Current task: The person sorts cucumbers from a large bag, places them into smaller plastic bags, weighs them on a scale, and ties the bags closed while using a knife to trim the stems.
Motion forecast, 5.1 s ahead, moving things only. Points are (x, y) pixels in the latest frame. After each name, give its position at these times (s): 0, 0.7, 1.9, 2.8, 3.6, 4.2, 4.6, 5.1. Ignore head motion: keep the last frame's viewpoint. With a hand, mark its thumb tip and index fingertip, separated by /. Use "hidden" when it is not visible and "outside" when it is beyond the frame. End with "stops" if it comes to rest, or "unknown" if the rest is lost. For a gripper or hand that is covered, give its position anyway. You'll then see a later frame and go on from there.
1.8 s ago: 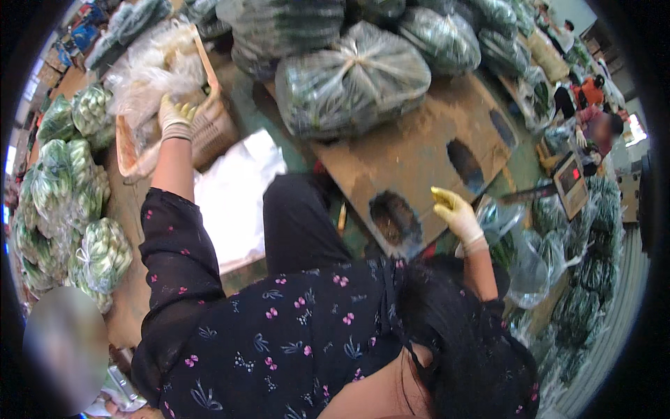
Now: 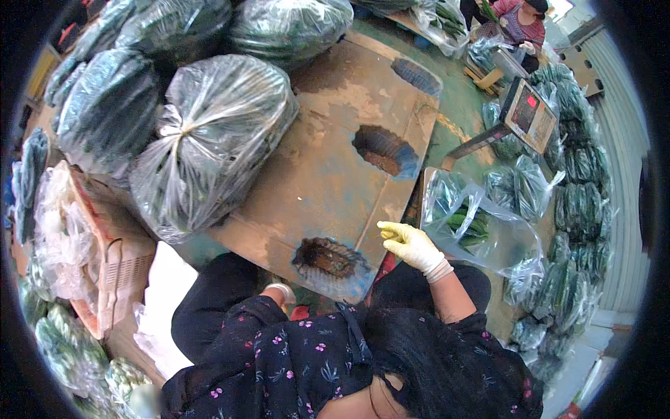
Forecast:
knife with yellow handle: hidden (302, 312) hidden (174, 69) (103, 295) (157, 269) (161, 268) (124, 267)
large clear bag of cucumbers: (107, 115) (107, 115) (107, 115) (107, 115) (107, 115) (115, 108) (112, 109) (92, 109)
left hand: (298, 299)/(293, 303) (310, 295)/(318, 284) (302, 230)/(316, 232) (125, 130)/(136, 120) (134, 294)/(138, 292) (198, 272)/(212, 265) (206, 272)/(213, 269) (167, 274)/(178, 268)
right hand: (389, 244)/(384, 225) (353, 278)/(339, 278) (356, 244)/(346, 245) (180, 112)/(184, 118) (113, 81)/(125, 67) (124, 69)/(126, 65) (119, 72)/(122, 76) (104, 72)/(106, 79)

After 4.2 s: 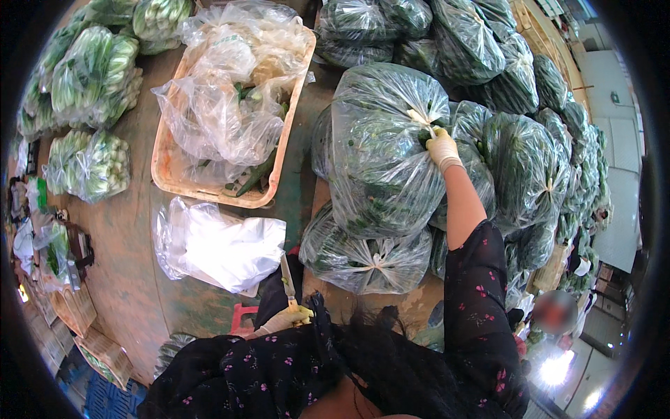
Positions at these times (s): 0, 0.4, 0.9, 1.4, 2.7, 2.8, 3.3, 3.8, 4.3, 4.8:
knife with yellow handle: (288, 283) (290, 284) (290, 287) (293, 256) (425, 154) (448, 186) (418, 358) (402, 374) (401, 355) (407, 360)
large clear bag of cucumbers: (387, 147) (387, 148) (388, 159) (392, 174) (404, 190) (406, 203) (377, 282) (382, 305) (375, 337) (383, 335)
left hand: (307, 316)/(313, 316) (308, 315)/(310, 316) (305, 318)/(308, 315) (313, 297)/(321, 293) (412, 200)/(408, 197) (419, 237)/(418, 229) (384, 373)/(389, 363) (373, 387)/(372, 379) (381, 366)/(377, 361) (388, 368)/(382, 363)
right hand: (426, 141)/(430, 132) (424, 135)/(419, 138) (426, 155)/(419, 158) (409, 211)/(402, 213) (386, 260)/(386, 263) (374, 285)/(373, 290) (337, 348)/(332, 349) (341, 361)/(334, 359) (336, 344)/(330, 343) (348, 352)/(342, 348)

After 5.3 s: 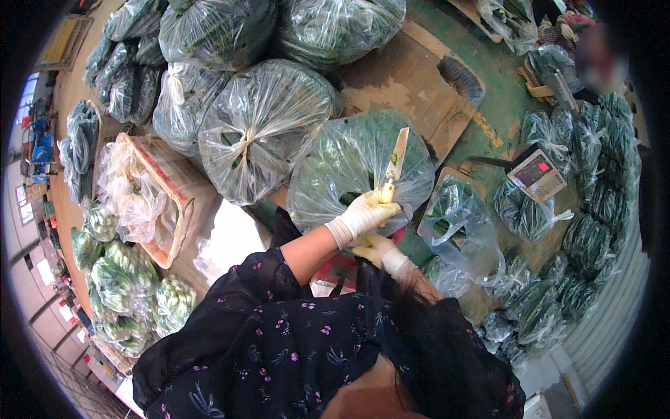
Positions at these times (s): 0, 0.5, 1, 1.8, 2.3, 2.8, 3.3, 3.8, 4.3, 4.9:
knife with yellow handle: (396, 166) (395, 172) (415, 131) (418, 169) (419, 194) (396, 250) (412, 227) (396, 210) (354, 240) (366, 161)
large clear bag of cucumbers: (358, 171) (361, 170) (361, 170) (359, 211) (360, 215) (356, 207) (356, 211) (360, 193) (356, 200) (355, 183)
left hand: (400, 211)/(394, 209) (398, 214)/(397, 196) (381, 167)/(390, 180) (389, 170)/(391, 173) (369, 179)/(375, 195) (310, 168)/(307, 187) (325, 170)/(326, 163) (352, 181)/(350, 175) (326, 172)/(319, 167) (316, 138)/(310, 131)
right hand: (357, 246)/(355, 237) (394, 189)/(393, 180) (415, 143)/(418, 128) (417, 192)/(428, 190) (422, 214)/(429, 203) (404, 263)/(411, 257) (413, 249)/(420, 237) (396, 227)/(398, 214) (365, 252)/(365, 238) (363, 181)/(369, 161)

